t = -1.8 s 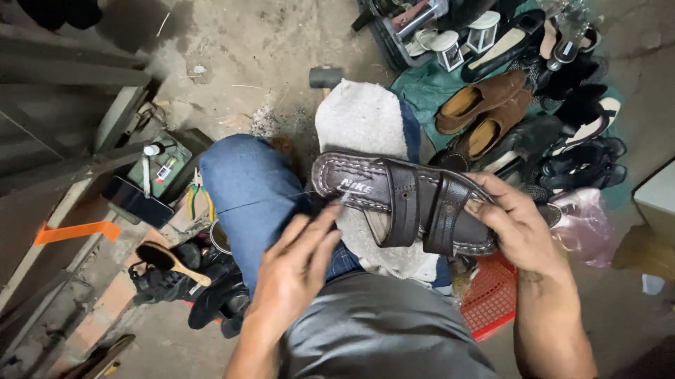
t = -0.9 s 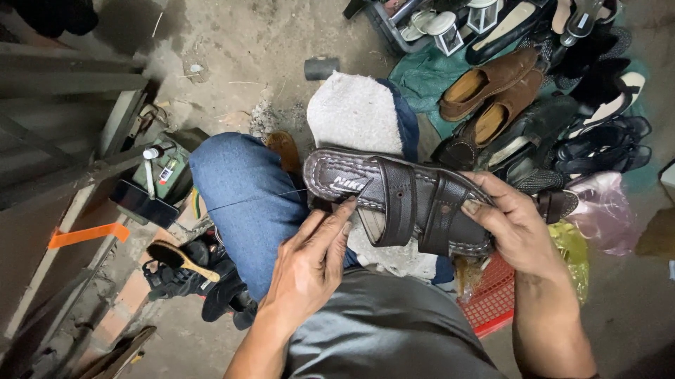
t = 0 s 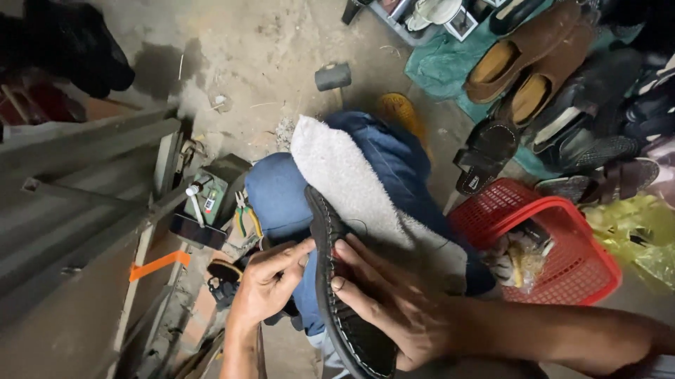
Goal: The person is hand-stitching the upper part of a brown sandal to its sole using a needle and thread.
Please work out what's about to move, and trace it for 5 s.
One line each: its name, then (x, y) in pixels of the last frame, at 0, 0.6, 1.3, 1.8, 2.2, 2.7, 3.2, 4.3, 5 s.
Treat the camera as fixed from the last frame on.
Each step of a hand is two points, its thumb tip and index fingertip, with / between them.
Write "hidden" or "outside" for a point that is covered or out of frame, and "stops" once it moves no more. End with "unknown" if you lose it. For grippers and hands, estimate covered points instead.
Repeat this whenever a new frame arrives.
stitching awl needle: (290, 267) (292, 256) (292, 259) (292, 274) (289, 276) (291, 277) (305, 270) (304, 265) (310, 245)
thin dark thread: (356, 225) (356, 225) (365, 220) (372, 216) (372, 193) (420, 200) (367, 239) (348, 227) (292, 214)
left hand: (302, 261)/(312, 242) (307, 250)/(319, 229) (313, 252)/(322, 233) (303, 265)/(314, 253) (303, 270)/(315, 261) (304, 268)/(312, 259) (307, 269)/(320, 255) (315, 273)/(322, 258) (327, 253)/(304, 262)
right hand: (369, 378)/(337, 284) (376, 353)/(338, 275) (364, 333)/(330, 292) (382, 214)/(380, 191) (450, 159)/(458, 155) (343, 245)/(341, 242) (389, 263)/(380, 259) (352, 255)/(335, 237) (356, 260)/(312, 230)

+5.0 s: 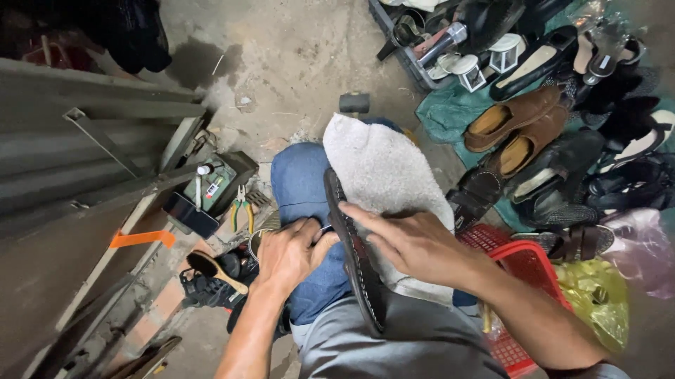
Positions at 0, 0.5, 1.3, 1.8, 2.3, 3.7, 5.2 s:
dark brown Nike sandal: (355, 253) (354, 249) (331, 267) (351, 252) (352, 251) (336, 255) (377, 236)
stitching awl needle: (324, 228) (310, 232) (296, 234) (269, 250) (310, 234) (316, 236) (236, 292)
thin dark thread: (306, 203) (317, 226) (306, 228) (292, 223) (309, 224) (286, 213) (268, 272)
left hand: (338, 238)/(313, 245) (328, 245)/(293, 250) (284, 242)/(284, 269) (292, 245)/(286, 231) (335, 228)/(327, 210) (317, 235)/(320, 213) (228, 303)/(224, 313)
right hand: (375, 237)/(341, 202) (372, 237)/(329, 214) (317, 249)/(304, 232) (315, 220)/(312, 221) (321, 213)/(321, 212) (349, 358)/(350, 253) (413, 278)/(409, 266)

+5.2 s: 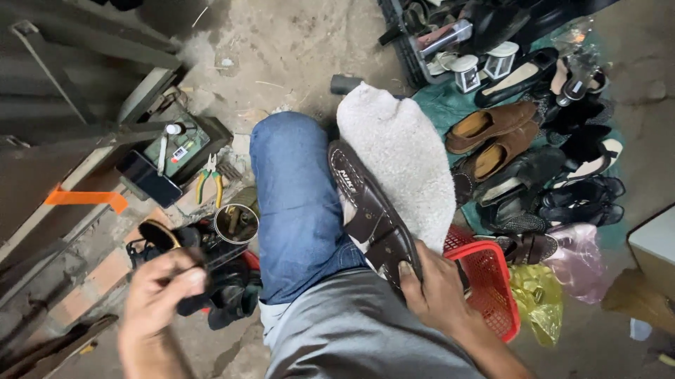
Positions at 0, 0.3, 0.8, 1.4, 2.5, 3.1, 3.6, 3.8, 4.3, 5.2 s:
dark brown Nike sandal: (376, 218) (369, 218) (366, 222) (367, 221) (370, 219) (373, 225) (408, 214) (405, 213) (408, 211) (413, 214)
stitching awl needle: (211, 264) (108, 272) hidden hidden (358, 236) (361, 240) (365, 207) (364, 202) (376, 207) (370, 210)
thin dark thread: (248, 247) (298, 223) (392, 209) (296, 243) (271, 227) (399, 246) (284, 213) stops
left hand: (201, 275)/(196, 287) (131, 273)/(119, 296) (272, 229)/(267, 211) (180, 252)/(186, 249) (347, 239)/(352, 208) (346, 235)/(355, 214) (350, 234)/(357, 207) (355, 242)/(360, 201) (371, 234)/(387, 202) (375, 230)/(389, 213)
right hand: (403, 265)/(397, 253) (394, 270)/(396, 254) (488, 225)/(499, 227) (384, 217)/(381, 209) (411, 269)/(396, 249) (436, 268)/(428, 274) (463, 232)/(457, 222) (465, 227)/(458, 218) (467, 224)/(460, 215) (464, 236)/(455, 223)

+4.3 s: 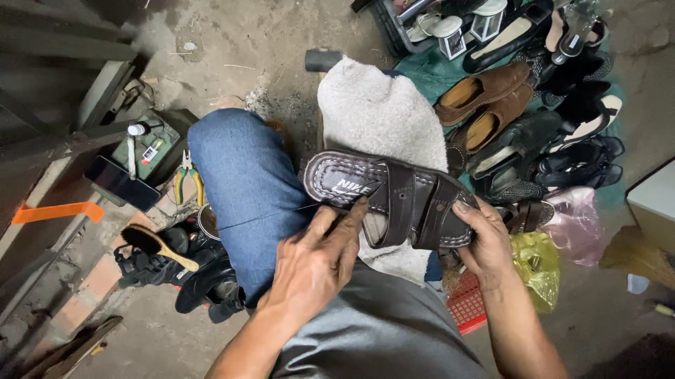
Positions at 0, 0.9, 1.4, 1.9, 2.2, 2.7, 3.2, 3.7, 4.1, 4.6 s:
dark brown Nike sandal: (392, 200) (397, 203) (352, 241) (366, 223) (355, 223) (324, 243) (336, 228) (337, 224) (332, 226) (338, 253)
stitching awl needle: (353, 205) (347, 210) (274, 232) (285, 215) (296, 202) (305, 202) (315, 202) (296, 210) (238, 237) (261, 217)
thin dark thread: (258, 218) (258, 218) (258, 218) hidden hidden hidden (337, 191) (294, 210) (403, 203) (283, 203)
left hand: (351, 234)/(364, 200) (353, 232)/(367, 211) (289, 221)/(315, 201) (304, 211)/(319, 194) (305, 209)/(309, 192) (303, 211)/(307, 213) (320, 211)/(318, 207) (314, 217)/(288, 229) (251, 240)/(224, 264) (270, 220)/(258, 237)
right hand: (455, 208)/(448, 199) (451, 224)/(442, 210) (361, 303)/(367, 231) (391, 297)/(375, 213) (377, 295)/(363, 218) (367, 206)/(364, 183) (363, 202)/(344, 193) (357, 205)/(341, 171) (357, 218)/(343, 211) (306, 227)/(287, 206)

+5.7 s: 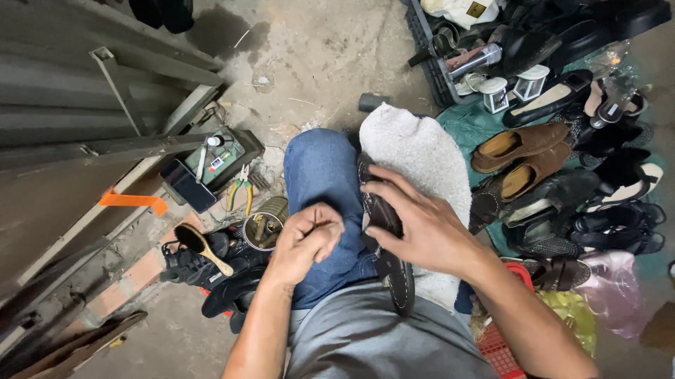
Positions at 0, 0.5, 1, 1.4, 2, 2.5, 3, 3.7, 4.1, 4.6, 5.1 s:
dark brown Nike sandal: (386, 237) (389, 233) (397, 232) (397, 232) (393, 232) (388, 233) (380, 237) (380, 237) (380, 237) (397, 230) (422, 226)
stitching awl needle: (316, 226) (315, 238) (368, 226) (386, 226) hidden hidden (362, 249) (343, 241) (366, 253) (379, 257) (261, 214)
thin dark thread: (348, 226) (356, 244) (373, 228) (394, 229) (317, 263) (317, 242) (426, 220) (388, 222) (420, 254) (305, 229) (305, 229)
left hand: (337, 229)/(344, 232) (346, 229)/(333, 242) (355, 225)/(357, 236) (371, 221)/(383, 211) (220, 262)/(217, 268) (191, 315)/(181, 315) (354, 243)/(345, 203) (346, 240)/(361, 222) (354, 251)/(365, 222) (366, 258)/(384, 232) (265, 246)/(250, 216)
right hand: (372, 230)/(362, 191) (401, 228)/(408, 227) (429, 232)/(433, 251) (425, 233)/(433, 252) (410, 231)/(417, 217) (401, 235)/(405, 215) (532, 217)/(535, 257) (398, 227)/(400, 235) (470, 260)/(469, 275) (424, 276)/(417, 248) (482, 249)/(469, 235)

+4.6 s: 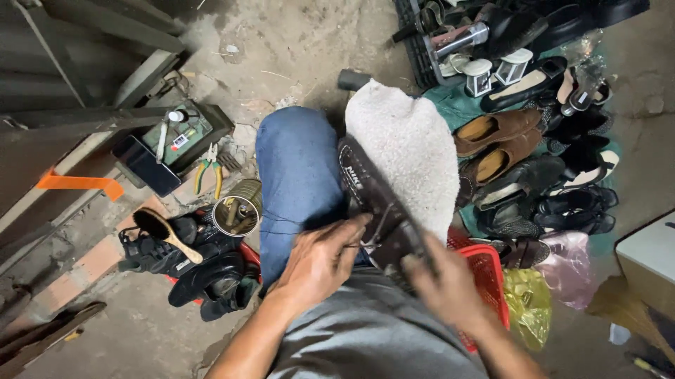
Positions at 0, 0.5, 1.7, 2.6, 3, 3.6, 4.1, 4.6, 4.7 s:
dark brown Nike sandal: (384, 216) (408, 211) (405, 223) (417, 195) (418, 182) (423, 178) (425, 178) (419, 179) (418, 179)
stitching awl needle: (364, 243) (234, 199) (356, 205) (373, 204) stops
left hand: (351, 245)/(370, 217) (241, 234)/(222, 201) (336, 233)/(354, 195) (388, 238)/(402, 216) (380, 225)/(393, 215) (388, 218)/(403, 204) (390, 229)/(398, 194) stops
right hand: (408, 261)/(400, 233) (464, 233)/(451, 219) (426, 267)/(421, 215) (398, 256)/(453, 165) (411, 209)/(445, 169) (408, 212)/(447, 169) (404, 222)/(449, 174) (409, 221)/(447, 171) (410, 221)/(447, 171)

